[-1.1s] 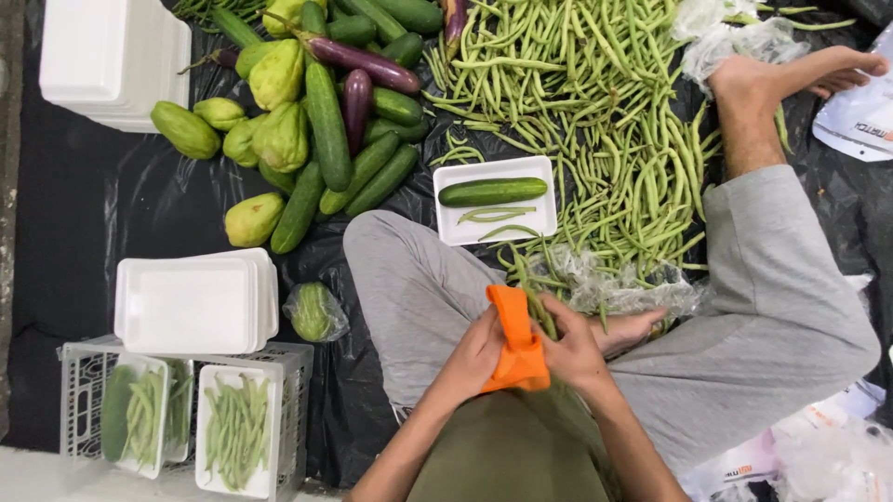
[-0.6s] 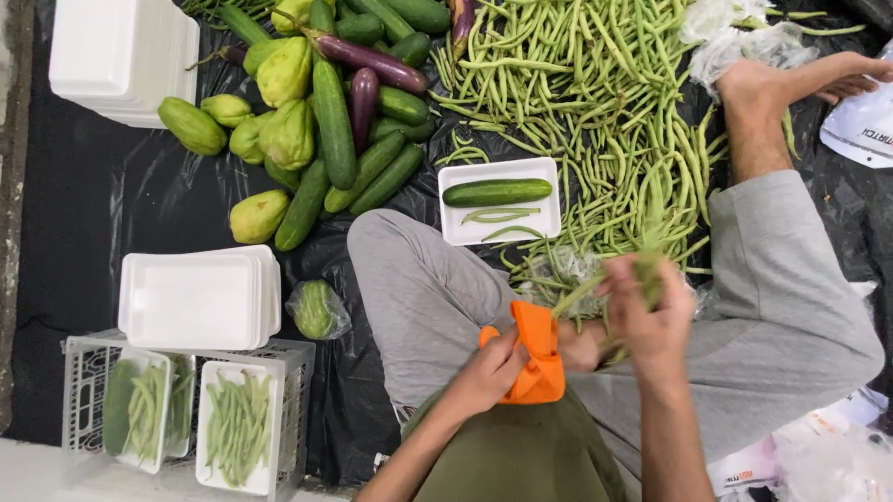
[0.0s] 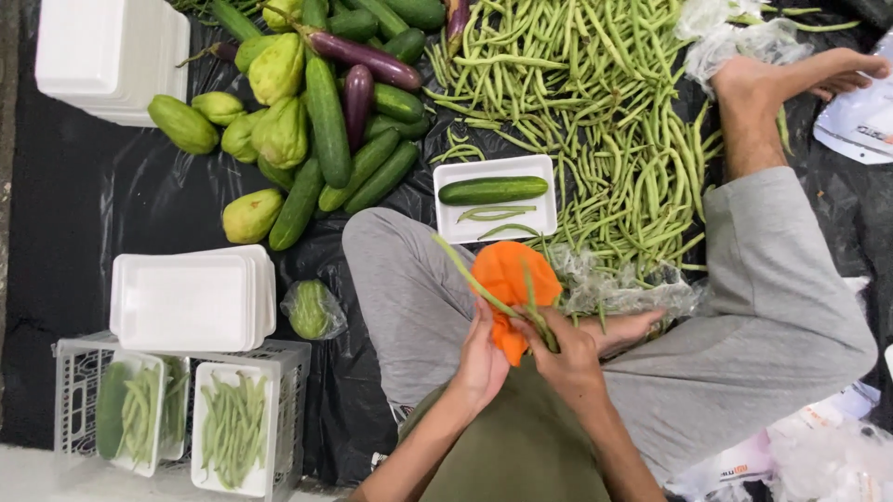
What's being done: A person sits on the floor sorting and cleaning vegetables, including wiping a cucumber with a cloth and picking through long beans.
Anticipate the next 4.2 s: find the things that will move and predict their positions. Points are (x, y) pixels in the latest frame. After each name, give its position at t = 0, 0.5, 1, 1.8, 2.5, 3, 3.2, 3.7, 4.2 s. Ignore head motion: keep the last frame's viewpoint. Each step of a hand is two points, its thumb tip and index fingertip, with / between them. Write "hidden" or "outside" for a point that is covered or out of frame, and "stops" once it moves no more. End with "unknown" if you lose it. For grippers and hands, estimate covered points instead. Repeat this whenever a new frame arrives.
orange cloth: (513, 289) (479, 307) (508, 306) (410, 271) (529, 357) (494, 331) (519, 312) (490, 315) (459, 315)
handful of green beans: (513, 304) (529, 282) (514, 296) (526, 333) (590, 314) (618, 270) (500, 314) (494, 347) (591, 324)
left hand: (478, 301)/(501, 283) (478, 297)/(493, 277) (449, 307)/(461, 291) (461, 320)/(473, 304) (512, 336)/(518, 330) (492, 317)/(502, 301) (472, 297)/(511, 296) (407, 277)/(432, 287) (442, 316)/(469, 298)
right hand: (521, 321)/(520, 313) (525, 309)/(523, 303) (518, 349)/(513, 324) (537, 375)/(538, 341) (568, 327)/(571, 330) (612, 312)/(607, 293) (514, 351)/(513, 329) (514, 381)/(504, 351) (605, 353)/(582, 338)

